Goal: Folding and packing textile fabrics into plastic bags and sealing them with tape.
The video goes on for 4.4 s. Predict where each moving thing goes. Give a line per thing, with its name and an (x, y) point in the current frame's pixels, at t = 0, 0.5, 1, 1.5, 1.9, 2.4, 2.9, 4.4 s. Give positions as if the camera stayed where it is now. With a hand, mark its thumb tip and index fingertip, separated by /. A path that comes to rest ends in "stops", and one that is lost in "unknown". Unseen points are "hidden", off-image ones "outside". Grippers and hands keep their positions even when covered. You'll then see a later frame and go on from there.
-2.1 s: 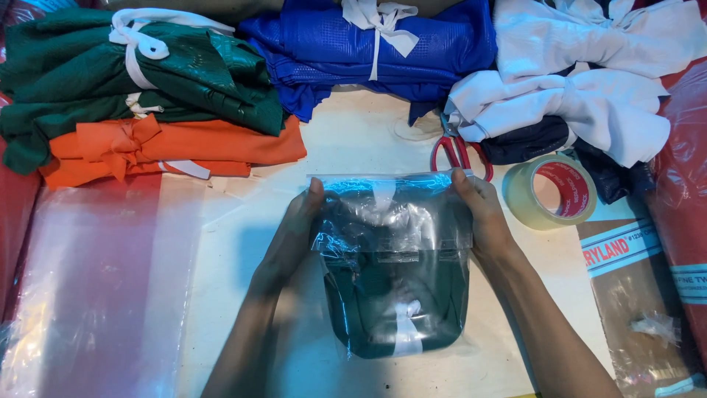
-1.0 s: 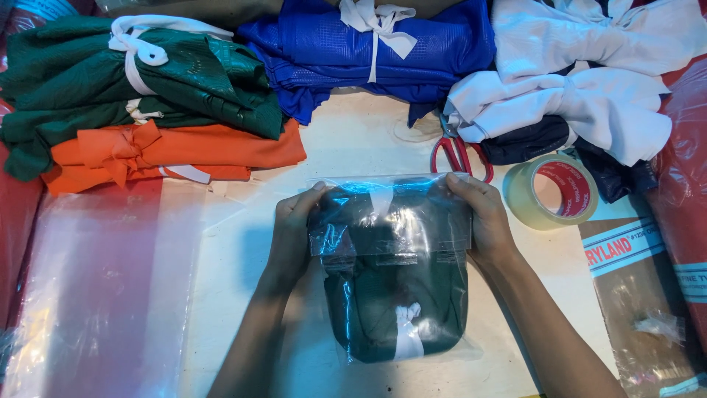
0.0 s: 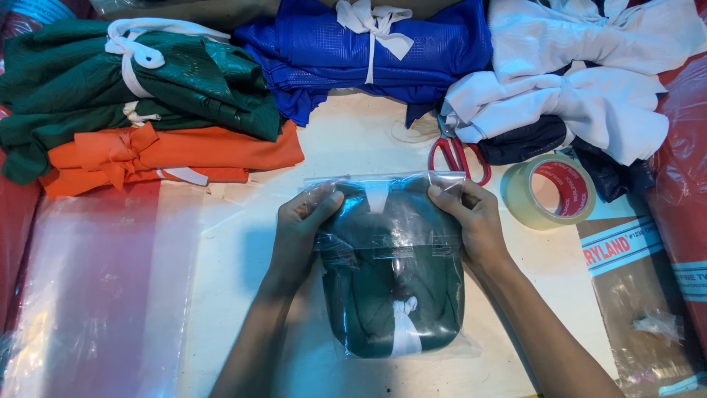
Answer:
green fabric bundle in clear plastic bag: (390, 265) (391, 275) (394, 271) (366, 221) (395, 178) (441, 211) (384, 199) (383, 157)
left hand: (341, 187)/(346, 201) (331, 191)/(337, 214) (358, 212)/(353, 197) (299, 185)/(298, 156) (333, 192)/(352, 170) (397, 229)/(369, 178) (342, 218)/(350, 183) (374, 239)/(360, 197)
right hand: (427, 184)/(427, 183) (435, 181)/(430, 187) (449, 175)/(441, 182) (414, 231)/(411, 173) (478, 183)/(458, 166) (451, 196)/(421, 170) (459, 182)/(440, 157) (413, 238)/(411, 198)

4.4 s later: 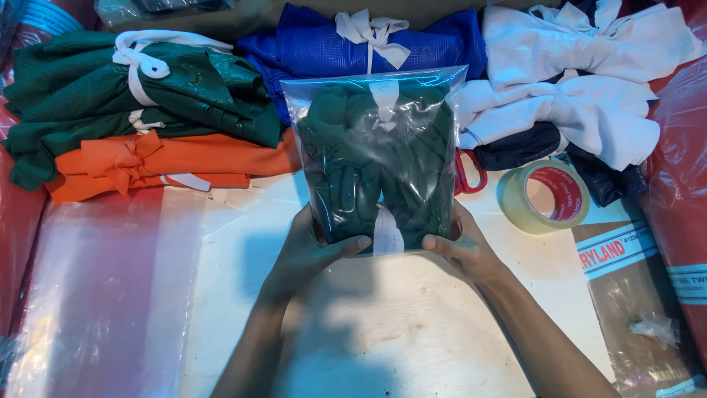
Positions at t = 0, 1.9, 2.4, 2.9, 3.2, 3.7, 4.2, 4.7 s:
left hand: (371, 243)/(356, 203) (302, 187)/(363, 200) (303, 187)/(364, 203) (319, 189)/(365, 203) (345, 193)/(366, 202) (349, 200)/(353, 200) (339, 196)/(347, 213) (336, 195)/(344, 213)

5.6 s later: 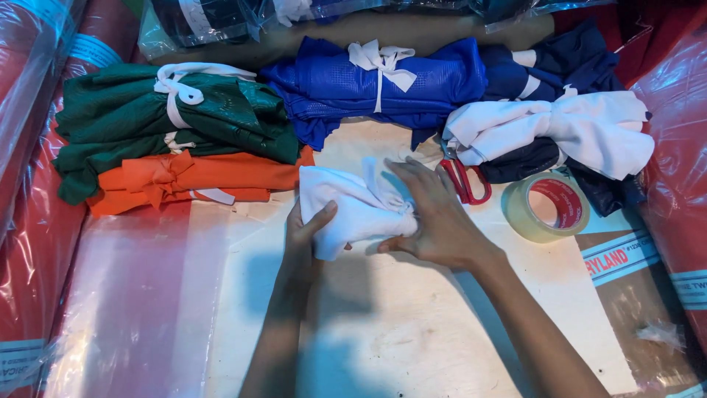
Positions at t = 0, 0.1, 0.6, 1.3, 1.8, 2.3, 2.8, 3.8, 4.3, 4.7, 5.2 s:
small tied white fabric bundle: (370, 210) (371, 211) (366, 217) (369, 208) (366, 222) (368, 213) (361, 207) (375, 229) (375, 222) (377, 226) (378, 233)
left hand: (333, 196)/(330, 192) (330, 199)/(330, 193) (318, 197)/(296, 181) (349, 222)/(327, 205) (327, 210)/(301, 187) (302, 192)/(293, 182) (337, 235)/(305, 175) (324, 203)/(310, 200) (371, 234)/(356, 204) (387, 251)/(377, 214) (369, 255)/(357, 212)
right hand: (373, 251)/(384, 165) (383, 254)/(392, 171) (401, 234)/(402, 203) (412, 217)/(413, 197) (409, 213)/(413, 195) (408, 229)/(407, 207) (393, 225)/(391, 202) (408, 213)/(411, 208) (396, 240)/(400, 214) (398, 245)/(403, 219) (422, 256)/(414, 218)

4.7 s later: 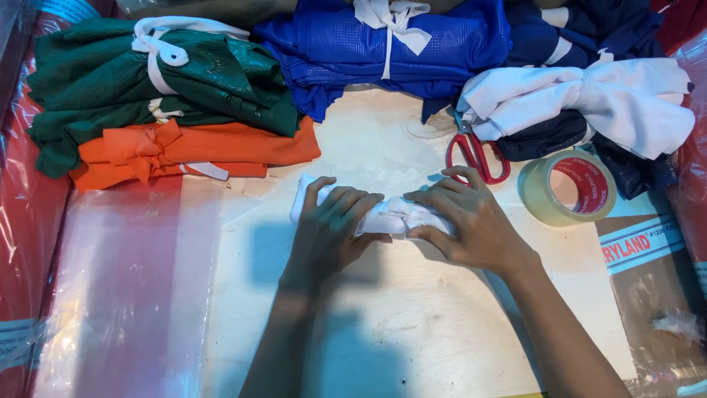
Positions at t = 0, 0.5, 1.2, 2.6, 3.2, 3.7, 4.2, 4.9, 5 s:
small tied white fabric bundle: (383, 216) (384, 222) (386, 225) (392, 267) (384, 228) (388, 210) (405, 209) stops
large tied white fabric bundle: (580, 94) (580, 94) (580, 94) (580, 94) (580, 94) (580, 94) (580, 94) (518, 148) (461, 181)
left hand: (392, 239)/(382, 199) (372, 243)/(361, 197) (331, 248)/(315, 194) (337, 260)/(335, 225) (325, 209)/(312, 195) (359, 253)/(336, 199) (358, 243)/(343, 184) (314, 237)/(349, 189) (287, 235)/(359, 181)
right hand: (404, 234)/(411, 205) (429, 246)/(423, 205) (438, 249)/(434, 209) (444, 257)/(455, 256) (438, 216)/(433, 193) (440, 203)/(436, 185) (569, 144)/(543, 84) (576, 78)/(585, 54) (478, 141)/(486, 113)

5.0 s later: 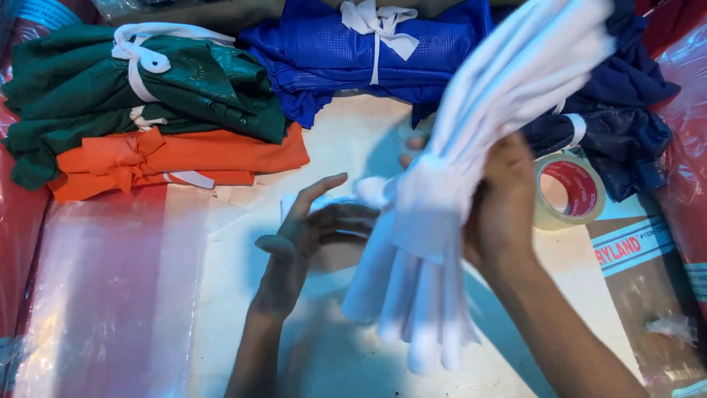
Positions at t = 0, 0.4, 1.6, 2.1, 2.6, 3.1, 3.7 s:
large tied white fabric bundle: (447, 182) (377, 210) (377, 167) (385, 168) stops
empty clear plastic bag: (114, 296) (114, 296) (114, 296) (114, 296) (115, 310) (256, 254) (319, 184)
left hand: (267, 242)/(346, 184) (356, 255)/(344, 209) (300, 143)/(287, 131) (278, 195)/(261, 186) (192, 259)/(185, 244) (400, 325)/(398, 316) (447, 208)/(408, 184)
right hand: (464, 142)/(473, 113) (441, 165)/(425, 137) (446, 150)/(491, 126) (398, 192)/(399, 191) (382, 213)/(381, 203) (447, 223)/(383, 222) (445, 186)/(401, 182)

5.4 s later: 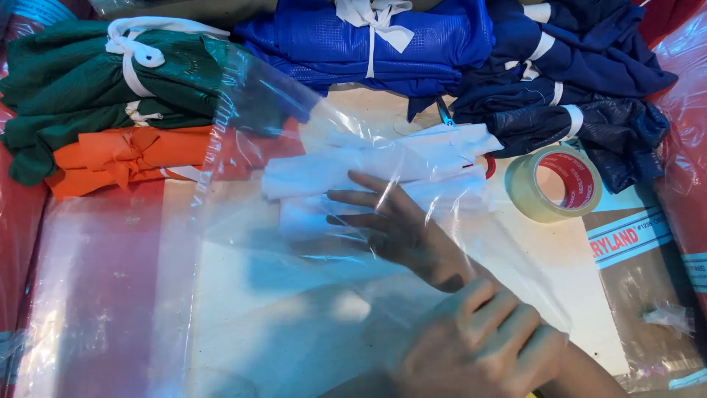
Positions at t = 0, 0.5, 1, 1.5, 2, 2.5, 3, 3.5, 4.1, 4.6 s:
empty clear plastic bag: (353, 210) (395, 258) (414, 243) (419, 267) (421, 266) (421, 268) (356, 230) (332, 232) (333, 242) (336, 250)
right hand: (383, 207)/(350, 176) (369, 220)/(331, 213) (453, 236)/(344, 187) (374, 211)/(350, 192) (356, 244)/(334, 233) (331, 271)/(308, 258) (349, 264)/(330, 245) (396, 234)/(353, 185) (374, 230)/(352, 191) (456, 203)/(423, 205)

